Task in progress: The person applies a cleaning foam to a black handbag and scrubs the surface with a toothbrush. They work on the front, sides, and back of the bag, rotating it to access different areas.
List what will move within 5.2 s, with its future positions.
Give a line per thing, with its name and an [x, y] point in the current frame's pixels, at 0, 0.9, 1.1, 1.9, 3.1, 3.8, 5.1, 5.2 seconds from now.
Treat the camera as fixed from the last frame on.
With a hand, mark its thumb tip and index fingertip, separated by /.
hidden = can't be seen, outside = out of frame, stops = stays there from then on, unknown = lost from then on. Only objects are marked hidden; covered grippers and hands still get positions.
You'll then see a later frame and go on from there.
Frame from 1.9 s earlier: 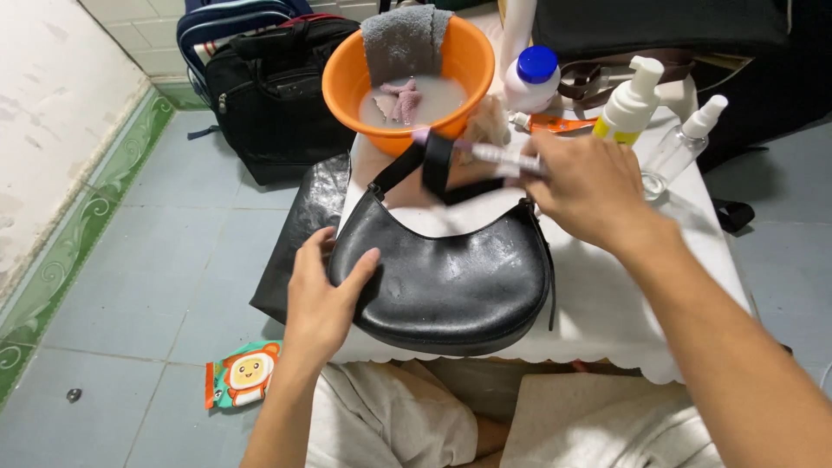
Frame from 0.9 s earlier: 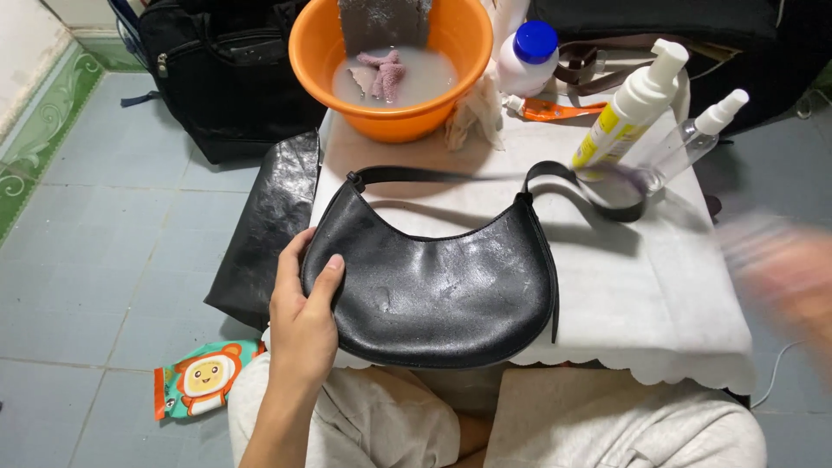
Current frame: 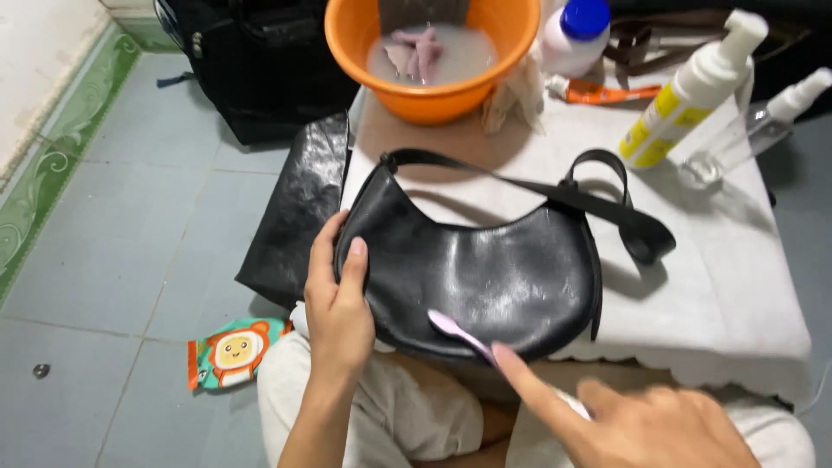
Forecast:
black leather crescent handbag: [471, 279] [465, 266] [427, 274] [441, 283] [463, 285] [471, 283] [483, 273] [487, 275]
purple and white toothbrush: [533, 381] [416, 258] [406, 193] [406, 224] [475, 242] [585, 198] [567, 312] [475, 374]
left hand: [353, 243]/[343, 213] [334, 244]/[352, 211] [339, 243]/[354, 213] [293, 247]/[353, 211] [349, 240]/[357, 213] [339, 254]/[337, 232] [410, 291]/[424, 252] [409, 298]/[425, 251]
right hand: [588, 412]/[509, 317] [453, 335]/[416, 272] [445, 275]/[412, 209] [465, 280]/[418, 225] [537, 302]/[480, 251] [614, 252]/[592, 222] [591, 370]/[577, 304] [519, 432]/[509, 346]

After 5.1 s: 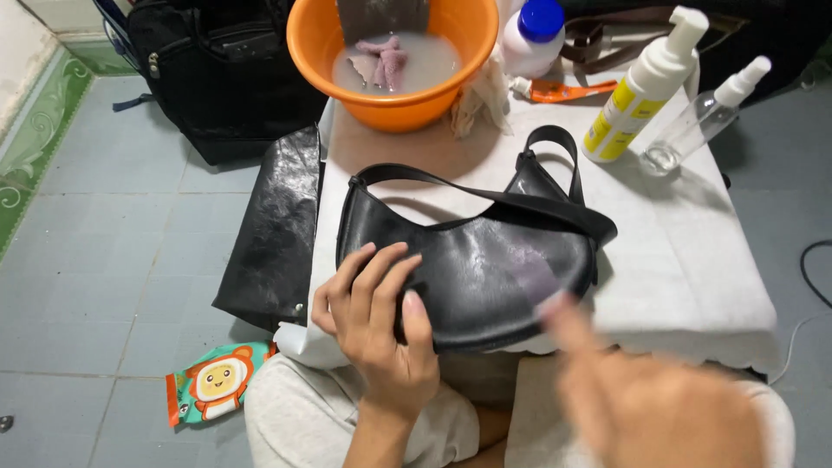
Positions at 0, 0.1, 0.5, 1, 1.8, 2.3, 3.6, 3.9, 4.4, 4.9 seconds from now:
black leather crescent handbag: [468, 276] [473, 277] [475, 270] [477, 267] [480, 272] [480, 271] [476, 263] [468, 266] [469, 258] [478, 263]
purple and white toothbrush: [553, 306] [468, 377] [502, 386] [655, 343] [513, 393] [646, 356] [630, 229] [593, 265] [479, 305] [420, 370]
left hand: [397, 301]/[407, 260] [397, 308]/[408, 259] [394, 303]/[400, 252] [405, 294]/[405, 251] [479, 343]/[396, 250] [483, 333]/[395, 244] [478, 333]/[392, 246] [483, 335]/[388, 247] [462, 330]/[378, 251] [394, 301]/[364, 252]
right hand: [581, 360]/[561, 296] [517, 430]/[499, 345] [549, 432]/[523, 369] [716, 442]/[668, 362] [550, 400]/[515, 370] [639, 368]/[621, 349] [611, 227]/[608, 256] [573, 269]/[598, 307] [467, 295]/[472, 303] [429, 353]/[418, 350]

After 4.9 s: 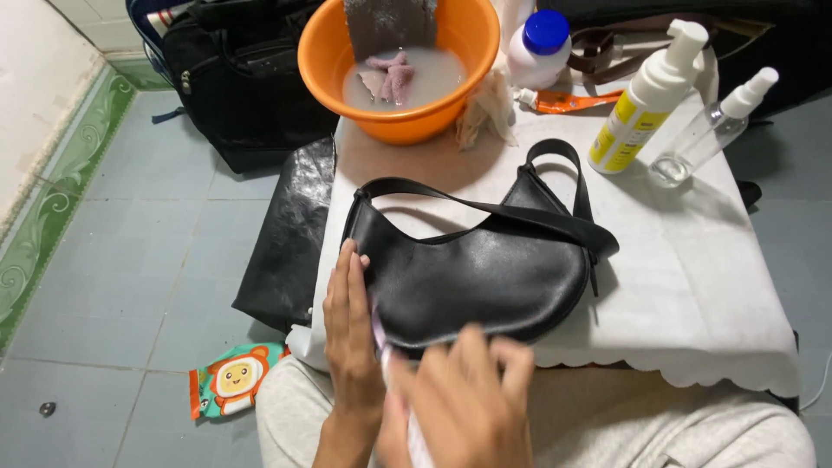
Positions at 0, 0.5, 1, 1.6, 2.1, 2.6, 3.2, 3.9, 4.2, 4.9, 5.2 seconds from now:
black leather crescent handbag: [465, 279] [474, 264] [463, 280] [457, 280] [456, 290] [448, 295] [459, 287] [457, 292] [461, 287] stops
purple and white toothbrush: [397, 383] [393, 308] [367, 376] [422, 360] [390, 404] [496, 329] [479, 372] [582, 312] [578, 364] [622, 372] [595, 412]
left hand: [384, 315]/[354, 267] [383, 317]/[344, 279] [367, 313]/[344, 273] [418, 326]/[350, 273] [385, 331]/[353, 274] [444, 346]/[352, 273] [458, 345]/[355, 273] [466, 347]/[357, 270] stops
right hand: [405, 368]/[396, 364] [385, 318]/[388, 315] [367, 353]/[366, 335] [423, 338]/[416, 344] [415, 384]/[426, 398] [482, 324]/[490, 334] [482, 345]/[491, 373] [561, 310]/[555, 320] [560, 345]/[558, 359] [639, 340]/[615, 322] [600, 397]/[572, 384]

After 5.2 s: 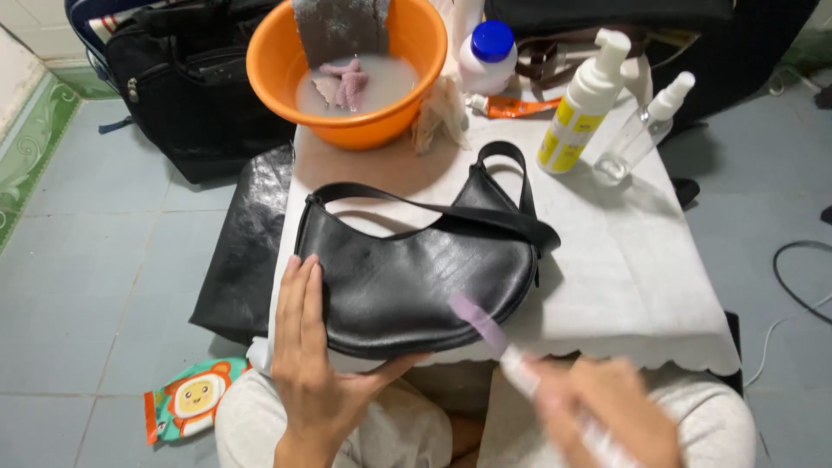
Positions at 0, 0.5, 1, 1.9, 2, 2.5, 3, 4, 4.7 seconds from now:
black leather crescent handbag: [416, 279] [429, 282] [430, 299] [423, 277] [423, 280] [421, 278] [422, 276] [422, 279] [414, 276]
purple and white toothbrush: [546, 394] [566, 349] [559, 339] [535, 281] [528, 238] [546, 310] [538, 390] [492, 243] [442, 249]
left hand: [425, 342]/[316, 267] [430, 225]/[389, 239] [456, 233]/[402, 249] [383, 214]/[375, 247] [382, 215]/[378, 247] [382, 219]/[380, 251] [382, 217]/[380, 250] [383, 220]/[384, 253] [381, 217]/[375, 254]
right hand: [550, 379]/[525, 369] [563, 352]/[552, 320] [558, 351]/[556, 314] [533, 289]/[512, 270] [525, 247]/[512, 226] [545, 307]/[519, 296] [554, 388]/[529, 383] [488, 255]/[477, 237] [434, 248]/[436, 233]

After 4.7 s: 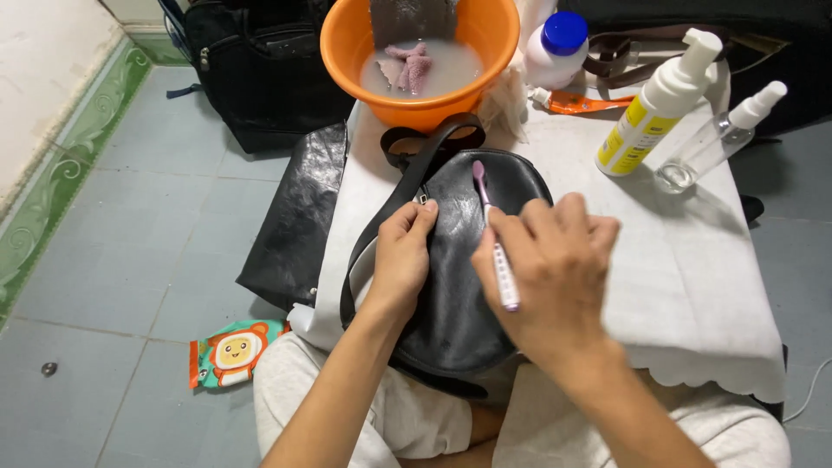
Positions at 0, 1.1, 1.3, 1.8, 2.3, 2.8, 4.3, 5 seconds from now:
black leather crescent handbag: [458, 263] [459, 250] [456, 243] [460, 261] [460, 234] [481, 222] [503, 235] [508, 234]
purple and white toothbrush: [494, 237] [513, 235] [493, 229] [456, 230] [446, 257] [486, 195] [566, 178] [590, 198]
left hand: [431, 202]/[423, 237] [429, 189]/[436, 212] [428, 189]/[437, 210] [422, 199]/[433, 229] [423, 184]/[430, 219] [459, 172]/[459, 200] [470, 171]/[458, 167] [476, 176]/[459, 168]
right hand: [486, 235]/[490, 221] [510, 236]/[506, 229] [487, 233]/[490, 223] [446, 242]/[449, 238] [442, 249]/[440, 241] [477, 194]/[468, 185] [559, 184]/[551, 199] [588, 207]/[582, 196]

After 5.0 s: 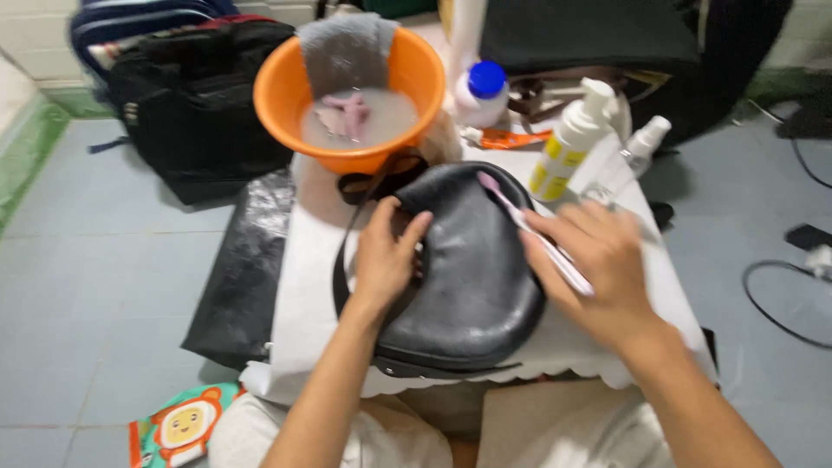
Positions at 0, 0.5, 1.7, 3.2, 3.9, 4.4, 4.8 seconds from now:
purple and white toothbrush: [533, 231] [507, 248] [633, 316] [615, 376] [498, 424] [534, 365] [463, 400]
left hand: [427, 215]/[410, 208] [417, 208]/[418, 212] [444, 226]/[414, 218] [440, 225]/[415, 212] [437, 221]/[413, 210] stops
right hand: [532, 240]/[526, 230] [504, 233]/[498, 244] [617, 294]/[596, 304] [610, 384]/[596, 360] [510, 418]/[534, 450] [520, 376]/[530, 389] [466, 402]/[457, 379]

